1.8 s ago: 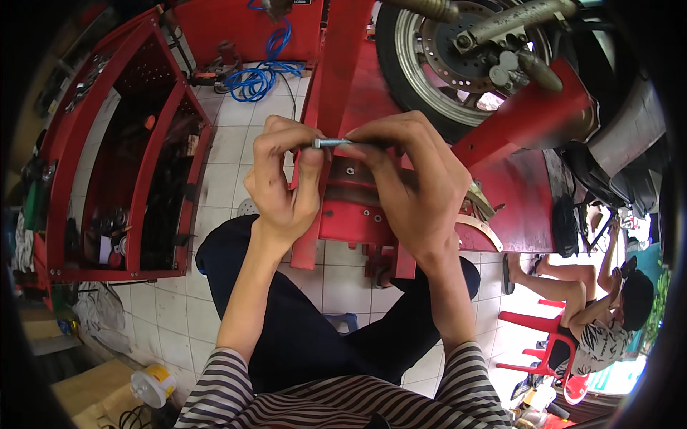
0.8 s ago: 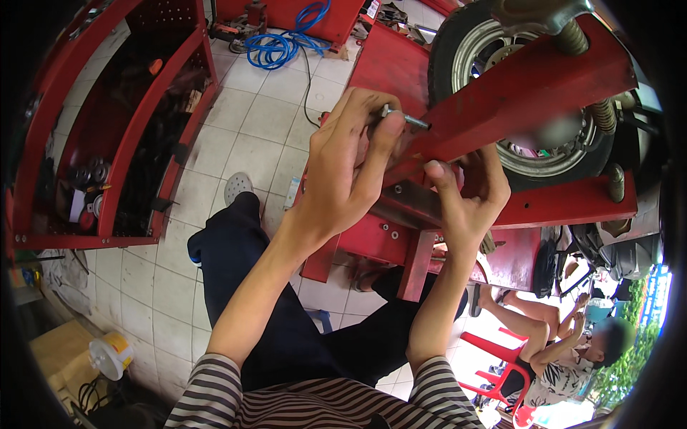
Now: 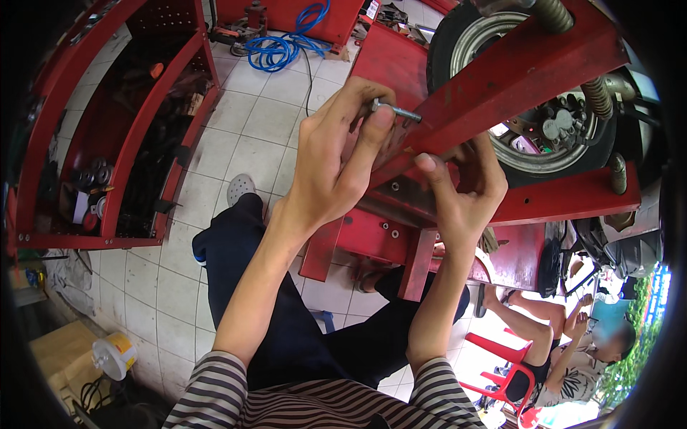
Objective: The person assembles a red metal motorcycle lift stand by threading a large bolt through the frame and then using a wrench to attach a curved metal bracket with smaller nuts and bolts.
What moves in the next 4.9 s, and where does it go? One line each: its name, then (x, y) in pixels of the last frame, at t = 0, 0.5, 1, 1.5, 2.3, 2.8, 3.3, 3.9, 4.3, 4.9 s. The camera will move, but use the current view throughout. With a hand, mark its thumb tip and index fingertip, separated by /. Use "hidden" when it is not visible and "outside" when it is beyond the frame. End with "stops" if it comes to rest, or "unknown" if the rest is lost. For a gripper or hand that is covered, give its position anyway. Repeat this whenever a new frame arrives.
silver bolt: (397, 110) (404, 114) (362, 104) (392, 124) (317, 13) stops
curved brass-colored bracket: (493, 258) (493, 258) (493, 258) (493, 258) (493, 258) (493, 258) (493, 258) (479, 252) (481, 250) (541, 244)
left hand: (390, 109)/(388, 108) (401, 120)/(396, 94) (385, 116)/(373, 118) (403, 149)/(375, 133) (381, 131)/(362, 113) (380, 124)/(355, 106) (369, 208)/(331, 166) (458, 243)/(464, 225) (458, 236)/(464, 225) (510, 240)/(505, 231)
right hand: (407, 157)/(449, 109) (405, 158)/(444, 117) (401, 154)/(436, 112) (401, 158)/(435, 117) (473, 244)/(474, 229) (475, 255)/(480, 238) (494, 259)/(500, 248) (483, 274)/(489, 264) (479, 269)/(487, 261) (546, 260)/(550, 249)

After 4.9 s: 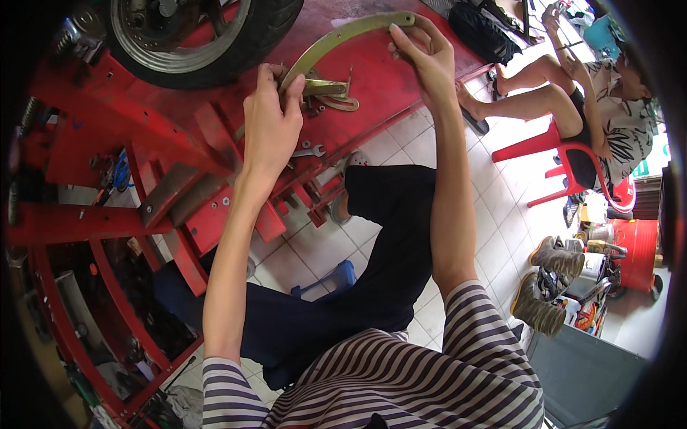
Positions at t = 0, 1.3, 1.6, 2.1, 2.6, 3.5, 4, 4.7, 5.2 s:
silver bolt: (69, 195) (69, 195) (69, 195) (69, 195) (69, 195) (126, 173) stops
curved brass-colored bracket: (338, 35) (342, 46) (364, 78) (201, 181) (155, 266) (149, 256) (146, 257) (146, 260) (136, 267)
left hand: (302, 81)/(289, 82) (268, 95)/(270, 64) (291, 138)/(290, 132) (239, 238)/(278, 250) (74, 261)/(82, 243) (96, 223)/(92, 222) (96, 222)/(93, 224) (97, 220)/(93, 223) (104, 212)/(92, 227)
right hand: (390, 33)/(393, 19) (385, 26)/(331, 2) (390, 61)/(335, 57) (195, 184)/(198, 184) (148, 250)/(161, 248) (144, 248)/(154, 247) (143, 255)/(154, 250) stops

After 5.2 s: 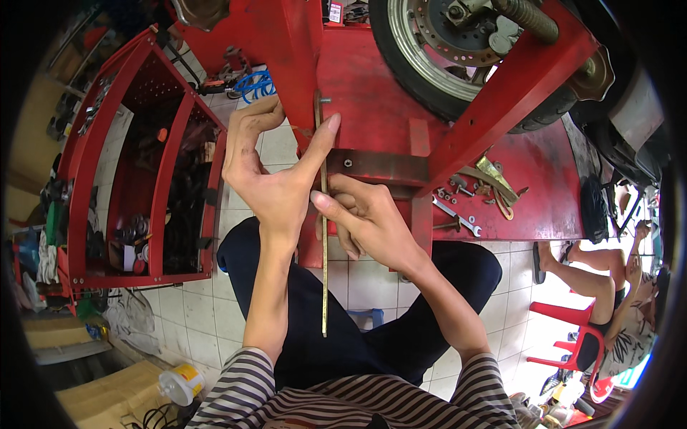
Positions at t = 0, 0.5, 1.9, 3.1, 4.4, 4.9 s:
silver bolt: (325, 100) hidden (337, 105) (338, 105) (319, 101) (320, 101)
curved brass-colored bracket: (324, 209) (314, 221) (326, 186) (327, 187) (320, 191) (321, 191)
left hand: (323, 121)/(290, 117) (314, 114)/(282, 117) (311, 105)/(273, 107) (311, 109)/(276, 108) (321, 121)/(289, 117) (321, 121)/(288, 116)
right hand: (316, 199)/(318, 202) (319, 213)/(313, 203) (451, 192)/(452, 185) (451, 193)/(456, 186) (341, 116)/(346, 101) (329, 118)/(332, 98)

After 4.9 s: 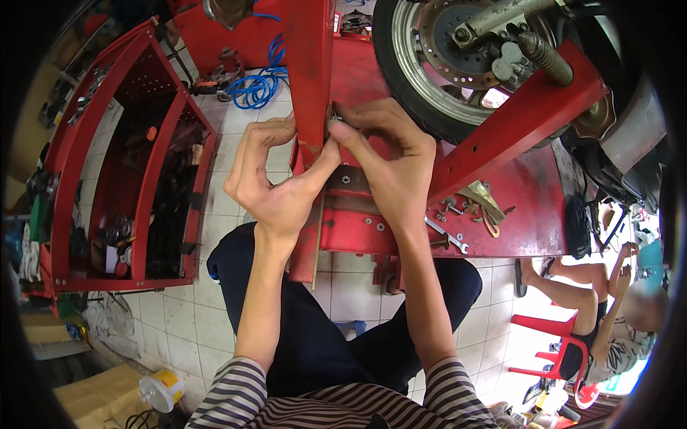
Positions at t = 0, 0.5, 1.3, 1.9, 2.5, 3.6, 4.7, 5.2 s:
silver bolt: (337, 118) hidden hidden (314, 110) hidden (332, 116) (325, 104) (325, 108)
curved brass-colored bracket: (322, 207) (319, 208) (326, 211) (327, 214) (309, 227) (326, 213) (329, 205) (329, 206)
silver combination wrench: (447, 236) (447, 236) (447, 236) (447, 236) (447, 236) (370, 206) (470, 226) (446, 224)
left hand: (326, 135)/(295, 128) (326, 135)/(298, 128) (319, 128)/(284, 123) (315, 122)/(252, 122) (292, 116)/(242, 118) (332, 130)/(269, 131) (324, 120)/(260, 122) (326, 125)/(261, 125)
right hand: (336, 133)/(340, 113) (344, 128)/(350, 111) (354, 211)/(370, 192) (466, 217)/(470, 206) (443, 238)/(445, 226) (384, 231)/(381, 247) (463, 224)/(466, 209) (467, 224)/(456, 207)

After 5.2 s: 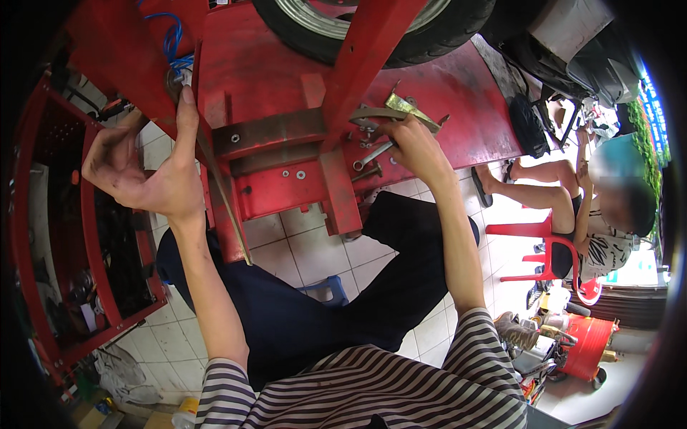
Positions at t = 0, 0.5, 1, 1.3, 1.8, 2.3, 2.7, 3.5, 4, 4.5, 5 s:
curved brass-colored bracket: (216, 175) (217, 176) (209, 180) (205, 186) (200, 186) stops
silver combination wrench: (378, 152) (390, 146) (383, 174) (325, 84) (303, 88) (310, 83) (307, 104) (303, 99) (306, 110) (302, 109) (287, 133)
small silver hex nut: hidden hidden (323, 170) (222, 82) (193, 79) (200, 75) (198, 77) (203, 75) (198, 76) (195, 76) (190, 78)
left hand: (188, 95)/(121, 125) (188, 94)/(122, 124) (197, 98)/(130, 123) (197, 100)/(130, 125) (205, 101)/(132, 127) (197, 99)/(134, 127) stops
right hand: (399, 146)/(381, 132) (403, 143)/(388, 131) (330, 174)/(328, 163) (230, 92)/(235, 88) (207, 84)/(213, 72) (205, 80)/(210, 72) (205, 80)/(210, 70) (205, 79)/(209, 69) (201, 93)/(211, 70) (203, 90)/(213, 69) (208, 79)/(206, 63)

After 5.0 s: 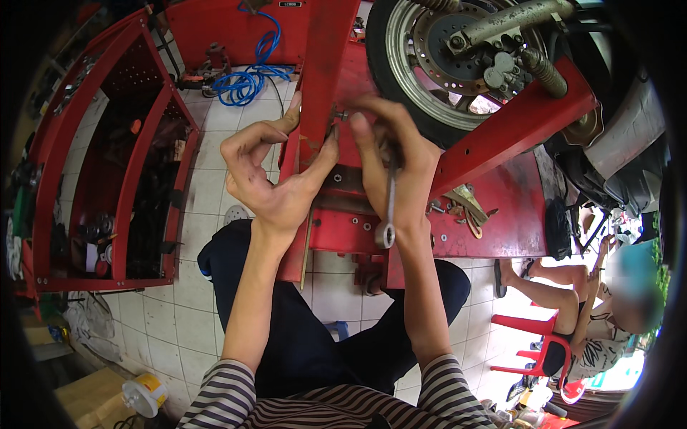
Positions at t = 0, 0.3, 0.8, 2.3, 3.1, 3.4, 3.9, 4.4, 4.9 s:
silver bolt: (338, 114) (339, 113) (338, 115) (335, 114) (336, 114) (336, 113) (331, 115) (317, 111) (304, 107)
silver combination wrench: (391, 193) (396, 194) (397, 188) (378, 150) (361, 164) (363, 155) (342, 152) (342, 190) (356, 199)
left hand: (329, 133)/(271, 129) (330, 135)/(272, 130) (330, 137)/(269, 128) (330, 133)/(266, 140) (329, 131)/(266, 137) (327, 132)/(263, 140) (327, 131)/(266, 135) (329, 143)/(268, 133) (335, 146)/(271, 137)
right hand: (352, 121)/(356, 107) (360, 127)/(359, 110) (362, 129)/(362, 114) (387, 165)/(367, 145) (365, 174)/(355, 152) (366, 170)/(357, 160) (344, 168)/(346, 155) (338, 165)/(337, 158) (343, 177)/(335, 134)

